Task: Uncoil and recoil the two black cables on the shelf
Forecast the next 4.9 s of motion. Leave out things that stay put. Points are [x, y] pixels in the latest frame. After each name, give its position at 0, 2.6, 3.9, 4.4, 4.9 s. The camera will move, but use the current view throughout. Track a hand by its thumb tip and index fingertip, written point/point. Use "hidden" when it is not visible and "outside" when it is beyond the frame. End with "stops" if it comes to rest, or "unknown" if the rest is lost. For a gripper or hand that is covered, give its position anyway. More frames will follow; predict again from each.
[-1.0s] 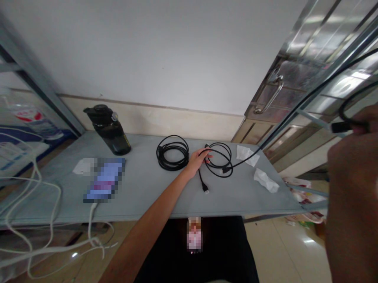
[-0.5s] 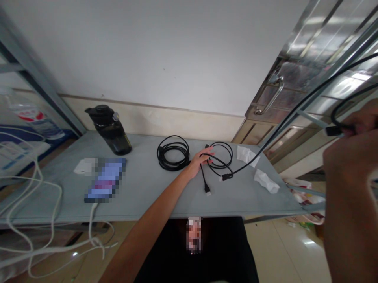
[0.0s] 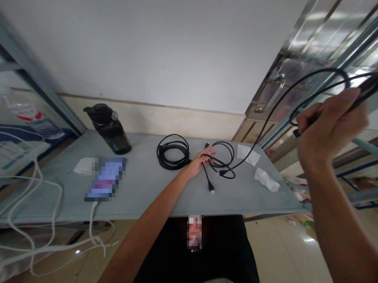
black cable: [298, 90] [353, 93] [215, 132] [202, 185] [222, 151]
left hand: [212, 158]/[213, 154] [234, 193]/[232, 159] [48, 115]/[74, 121] [24, 118]/[55, 124] [13, 115]/[48, 129]
right hand: [357, 87]/[317, 115] outside/[341, 103] [269, 155]/[292, 154] [278, 155]/[276, 165] [315, 148]/[320, 134]

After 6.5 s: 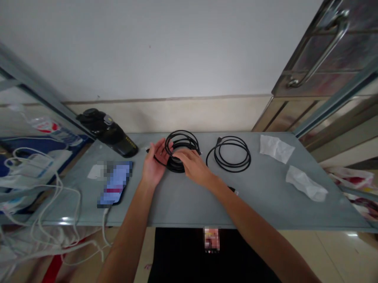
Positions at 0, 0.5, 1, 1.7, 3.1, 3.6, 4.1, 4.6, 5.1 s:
left hand: [151, 141]/[163, 141] [153, 139]/[165, 140] [159, 142]/[166, 144] [177, 152]/[164, 138] unknown
right hand: [185, 163]/[171, 158] [184, 163]/[175, 158] [181, 164]/[175, 159] [175, 176]/[176, 166] [176, 174]/[180, 167] [175, 174]/[180, 166] [178, 173]/[180, 167] [178, 174]/[179, 166] [185, 171]/[185, 157]

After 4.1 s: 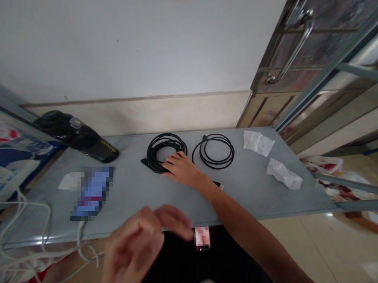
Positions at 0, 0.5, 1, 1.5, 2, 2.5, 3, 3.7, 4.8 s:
black cable: [216, 151] [216, 151] [216, 151] [217, 153] [214, 154] [214, 154] [217, 153] [217, 156] [224, 166]
thick coil of black cables: [167, 152] [167, 151] [164, 154] [166, 155] [160, 154] stops
left hand: [161, 227]/[167, 226] [162, 167]/[168, 164] [168, 170]/[166, 165] [169, 169]/[167, 164] [167, 169]/[164, 163] [164, 170]/[163, 163] [160, 170]/[160, 165] [191, 179]/[192, 172] [204, 182]/[205, 172]
right hand: [163, 175]/[166, 168] [164, 176]/[165, 167] [170, 172]/[170, 158] [202, 173]/[206, 163] [198, 180]/[202, 167] [199, 176]/[205, 164] [204, 171]/[208, 162] [203, 170]/[209, 171] [221, 177]/[217, 174]

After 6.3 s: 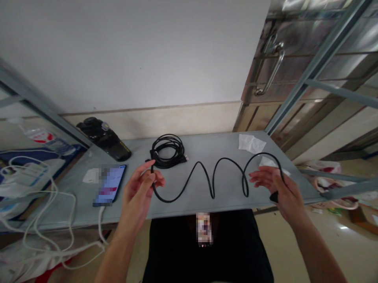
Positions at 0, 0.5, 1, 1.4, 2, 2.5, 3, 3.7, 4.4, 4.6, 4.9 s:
black cable: [213, 177] [208, 152] [214, 143] [175, 148] [185, 154] [202, 150] [196, 153] [192, 154] [185, 146] [180, 144] [181, 143]
left hand: [154, 174]/[153, 163] [94, 161]/[79, 154] [140, 141]/[131, 134] [179, 141]/[176, 136] [187, 145]/[188, 143] [187, 143]/[188, 144] [194, 150]/[192, 143] [186, 146]/[191, 146] [164, 141]/[174, 138] [158, 140]/[169, 136] [163, 134]/[172, 139]
right hand: [273, 170]/[260, 171] [357, 158]/[353, 169] unknown

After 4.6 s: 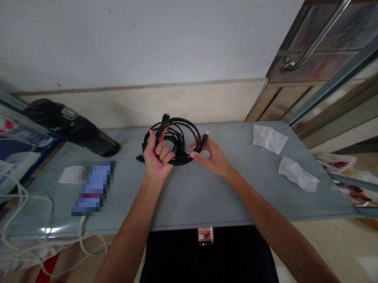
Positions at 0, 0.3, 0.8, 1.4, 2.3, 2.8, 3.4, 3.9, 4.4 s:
black cable: [180, 140] [181, 139] [167, 136] [167, 141] hidden hidden hidden hidden hidden
thick coil of black cables: [164, 144] [164, 144] [164, 144] [166, 149] [190, 151] [198, 156] stops
left hand: [150, 133]/[165, 128] [155, 126]/[168, 134] [151, 133]/[147, 124] [159, 147]/[149, 129] [179, 147]/[175, 133] [188, 153]/[185, 134] [185, 151]/[183, 134] [186, 150]/[187, 135] [177, 136]/[177, 136]
right hand: [188, 154]/[194, 141] [187, 151]/[190, 155] [185, 156]/[185, 153] [185, 157]/[184, 146] [199, 148]/[204, 131] [204, 145]/[204, 134] [206, 145]/[201, 135] [206, 144]/[201, 135] [213, 131]/[214, 131]

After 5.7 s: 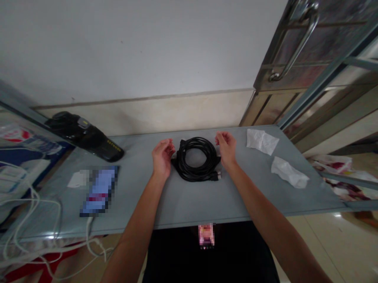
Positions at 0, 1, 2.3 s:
right hand: [218, 130]/[217, 136] [217, 130]/[217, 136] [179, 183]/[185, 165]

